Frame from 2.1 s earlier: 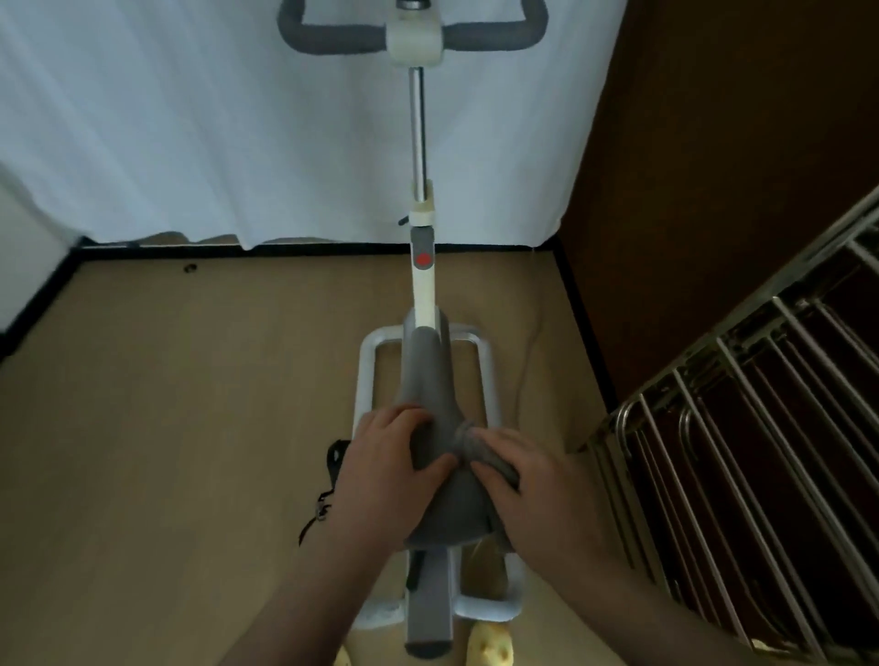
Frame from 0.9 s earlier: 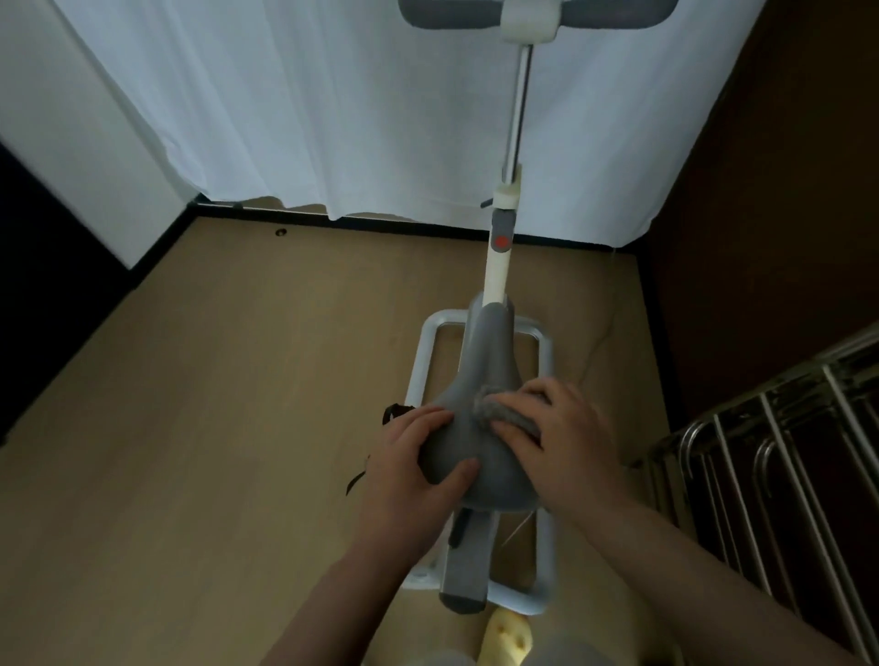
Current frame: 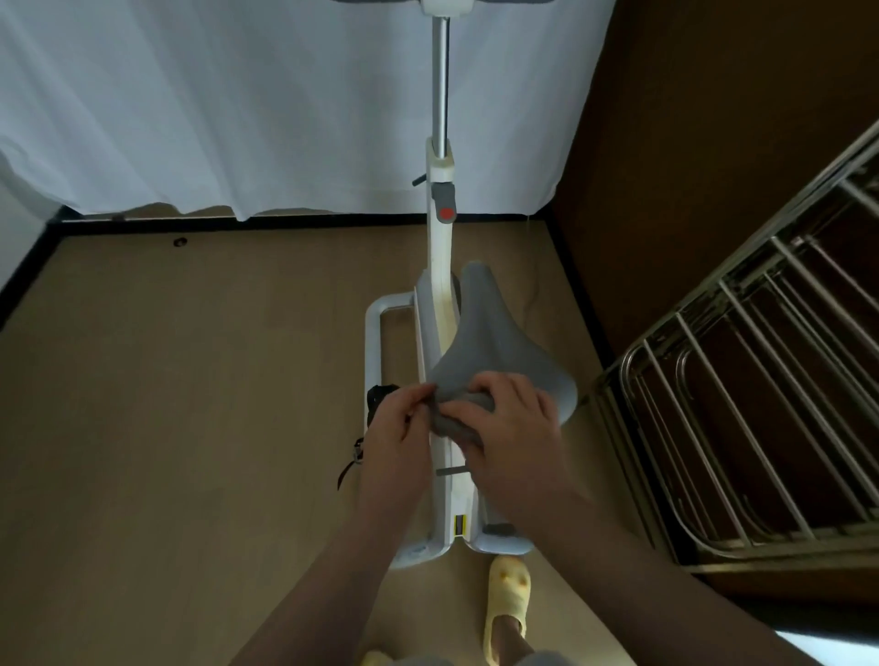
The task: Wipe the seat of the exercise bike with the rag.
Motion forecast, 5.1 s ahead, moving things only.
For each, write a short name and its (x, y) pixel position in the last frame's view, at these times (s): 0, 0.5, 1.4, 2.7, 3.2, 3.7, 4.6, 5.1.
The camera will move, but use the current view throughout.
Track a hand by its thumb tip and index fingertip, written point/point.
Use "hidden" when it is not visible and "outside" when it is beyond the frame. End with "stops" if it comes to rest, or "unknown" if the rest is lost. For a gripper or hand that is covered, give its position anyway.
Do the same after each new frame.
gray rag: (459, 415) (462, 385) (433, 377) (435, 344) (456, 373) (448, 339) (442, 354) (480, 379)
left hand: (414, 409)/(433, 385) (418, 402)/(433, 384) (402, 407)/(414, 397) (428, 388)/(438, 368) (435, 384)/(439, 380) (426, 391)/(431, 382) (432, 387)/(440, 377) (438, 384)/(449, 375)
right hand: (458, 429)/(447, 409) (456, 381)/(448, 362) (424, 374)/(413, 370) (429, 337)/(424, 334) (448, 372)/(448, 350) (428, 343)/(434, 331) (427, 358)/(423, 345) (469, 374)/(477, 361)

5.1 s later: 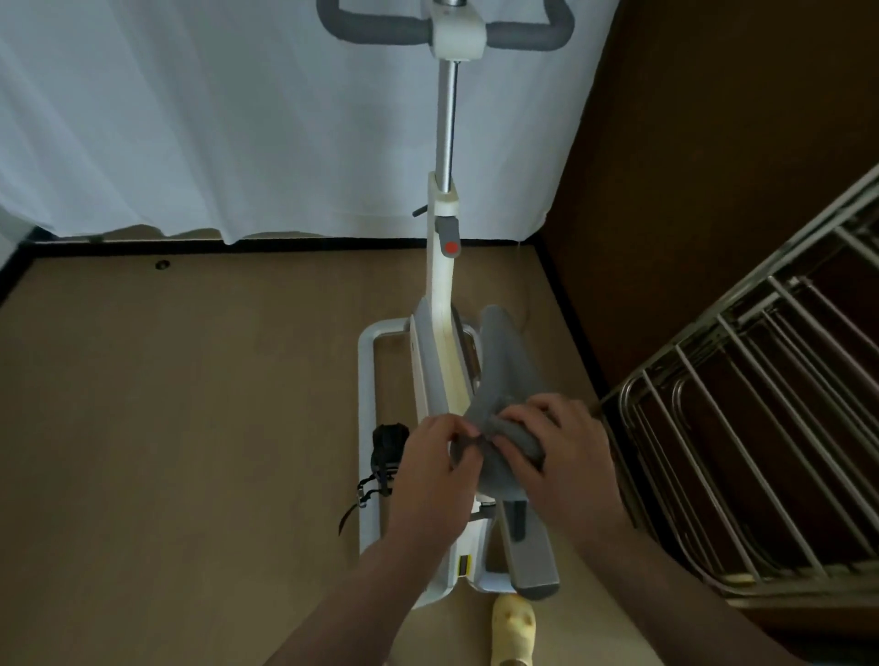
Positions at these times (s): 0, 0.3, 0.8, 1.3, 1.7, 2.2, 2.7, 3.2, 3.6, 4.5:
gray rag: (514, 437) (521, 434) (542, 445) (516, 456) (552, 464) (600, 484) (595, 489) (583, 494) (587, 493) (550, 506)
left hand: (471, 443)/(484, 436) (487, 441)/(501, 434) (510, 447)/(521, 430) (489, 423)/(502, 413) (468, 457)/(489, 425) (491, 475)/(522, 451) (495, 478)/(539, 459) (528, 465)/(543, 443) (529, 463)/(546, 440) (523, 457)/(544, 440)
right hand: (503, 433)/(509, 417) (511, 436)/(523, 423) (533, 446)/(547, 432) (508, 473)/(515, 448) (535, 469)/(557, 452) (583, 473)/(606, 488) (583, 475)/(590, 494) (578, 482)/(580, 493) (606, 496)/(588, 492) (569, 499)/(581, 493)

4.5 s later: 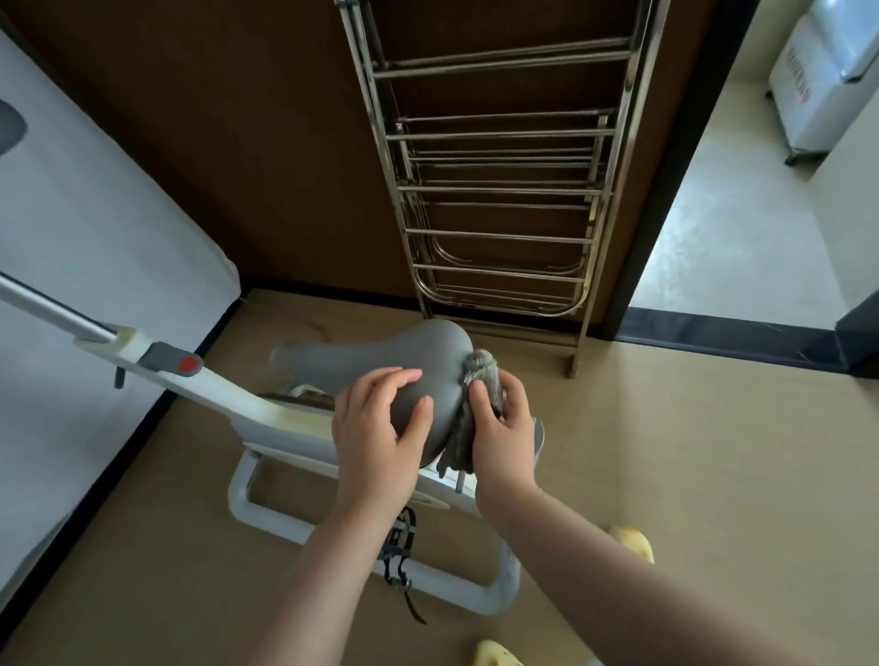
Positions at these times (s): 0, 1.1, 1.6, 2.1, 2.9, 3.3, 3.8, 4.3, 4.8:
gray rag: (475, 395) (476, 366) (475, 340) (458, 326) (409, 314) (403, 322) (359, 327) (297, 329) (309, 333)
left hand: (425, 398)/(419, 371) (425, 388)/(424, 362) (421, 370)/(422, 345) (423, 368)/(417, 348) (395, 340)/(375, 330) (369, 357)/(344, 352) (351, 354)/(322, 347) (326, 348)/(294, 345) (333, 360)/(302, 357)
right hand: (476, 376)/(475, 364) (471, 365)/(476, 355) (473, 341)/(475, 333) (449, 320)/(433, 319) (399, 321)/(382, 319) (404, 333)/(379, 332) (361, 336)/(334, 329) (290, 337)/(267, 334) (302, 339)/(283, 342)

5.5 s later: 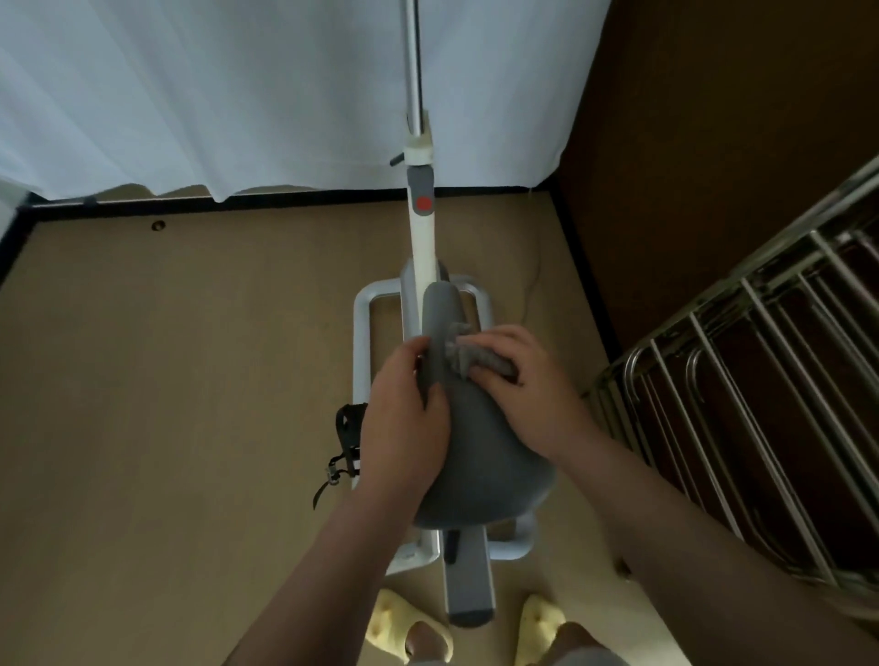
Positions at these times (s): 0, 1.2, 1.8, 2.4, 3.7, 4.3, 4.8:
gray rag: (477, 357) (402, 456) (410, 440) (452, 473) (373, 420) (356, 436) (387, 389)
left hand: (435, 375)/(432, 333) (384, 474)/(389, 465) (349, 481)/(355, 452) (344, 465)/(375, 450) (343, 476)/(346, 453) (299, 477)/(311, 468) (324, 474)/(342, 460)
right hand: (468, 368)/(453, 339) (403, 464)/(379, 442) (404, 437)/(386, 412) (437, 482)/(452, 448) (351, 429)/(359, 417) (348, 458)/(362, 440) (369, 401)/(381, 395)

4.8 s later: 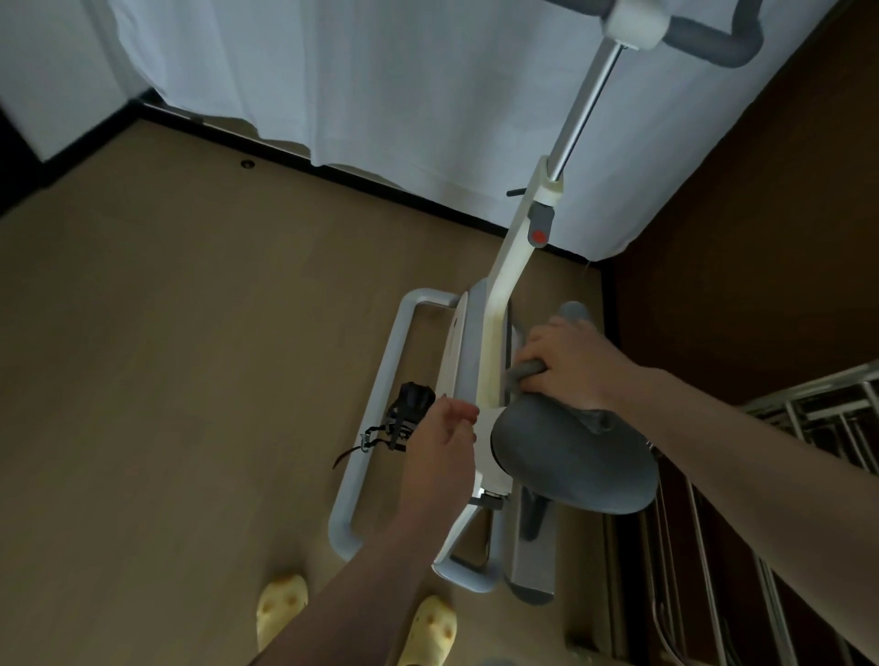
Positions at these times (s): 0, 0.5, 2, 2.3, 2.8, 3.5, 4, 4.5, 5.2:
gray rag: (526, 371) (535, 364) (541, 505) (531, 503) (512, 492) (502, 474) (525, 495) (552, 502) (596, 515)
left hand: (462, 420)/(482, 413) (487, 417)/(503, 409) (516, 445)/(547, 437) (507, 446)/(533, 436) (507, 417)/(525, 422) (506, 412)/(529, 417) (530, 434)/(559, 426) (521, 426)/(548, 426) (587, 433)/(609, 425)
right hand: (511, 375)/(513, 375) (525, 365)/(522, 362) (574, 509)/(571, 516) (546, 497)/(547, 486) (522, 488)/(528, 486) (528, 485)/(519, 476) (517, 467)/(531, 459) (546, 494)/(567, 491) (621, 498)/(635, 507)

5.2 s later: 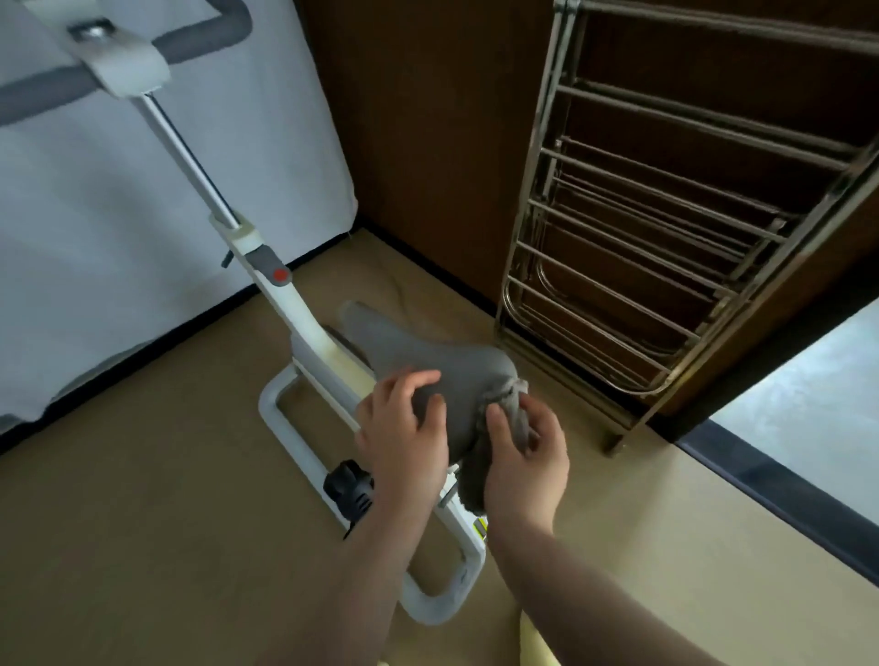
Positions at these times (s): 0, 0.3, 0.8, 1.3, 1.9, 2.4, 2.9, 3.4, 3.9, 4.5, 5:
gray rag: (499, 428) (519, 391) (450, 373) (415, 353) (384, 357) (358, 365) (346, 331) (345, 349) (337, 324) (351, 347) (358, 361)
left hand: (436, 394)/(442, 371) (453, 386)/(462, 367) (423, 396)/(414, 368) (383, 393)/(384, 370) (364, 382)/(368, 356) (328, 350)/(350, 337) (308, 347)/(335, 332) (308, 339)/(337, 329) (325, 367)/(351, 355) (386, 387)/(366, 384) (386, 389)/(370, 394)
right hand: (497, 401)/(510, 394) (514, 360)/(514, 354) (446, 378)/(431, 365) (404, 364)/(400, 346) (377, 367)/(370, 349) (362, 375)/(341, 363) (338, 348)/(327, 329) (336, 358)/(322, 350) (350, 354)/(342, 360) (368, 372)/(355, 378) (371, 385)/(359, 390)

